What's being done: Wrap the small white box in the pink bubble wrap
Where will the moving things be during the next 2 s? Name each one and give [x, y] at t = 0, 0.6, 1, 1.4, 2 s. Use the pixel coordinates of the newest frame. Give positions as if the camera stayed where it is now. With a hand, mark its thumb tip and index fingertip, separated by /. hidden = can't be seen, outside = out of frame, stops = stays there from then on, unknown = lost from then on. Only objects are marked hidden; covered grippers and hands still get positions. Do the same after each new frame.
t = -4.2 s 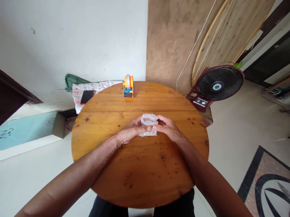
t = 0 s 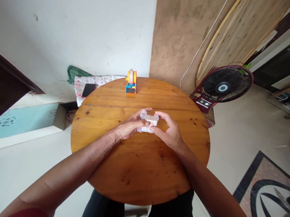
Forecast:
left hand: [151, 124]/[152, 109] [151, 123]/[150, 118] [152, 122]/[151, 121] [146, 113]/[143, 111] [151, 120]/[147, 116]
right hand: [152, 128]/[155, 114] [152, 125]/[152, 119] [152, 129]/[152, 116] [161, 115]/[160, 112] [154, 128]/[154, 114]

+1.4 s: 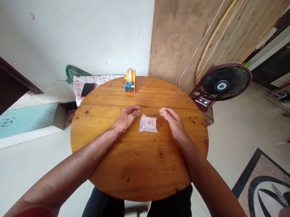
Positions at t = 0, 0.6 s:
left hand: [145, 111]/[142, 110] [150, 118]/[146, 115]
right hand: [160, 113]/[159, 110] [153, 126]/[153, 112]

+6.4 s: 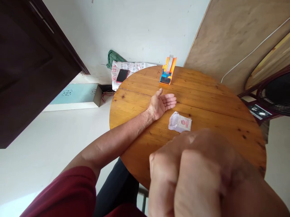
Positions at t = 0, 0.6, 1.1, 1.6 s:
left hand: [161, 89]/[174, 96] [162, 87]/[174, 96] [171, 95]/[175, 99] [178, 103]/[179, 103]

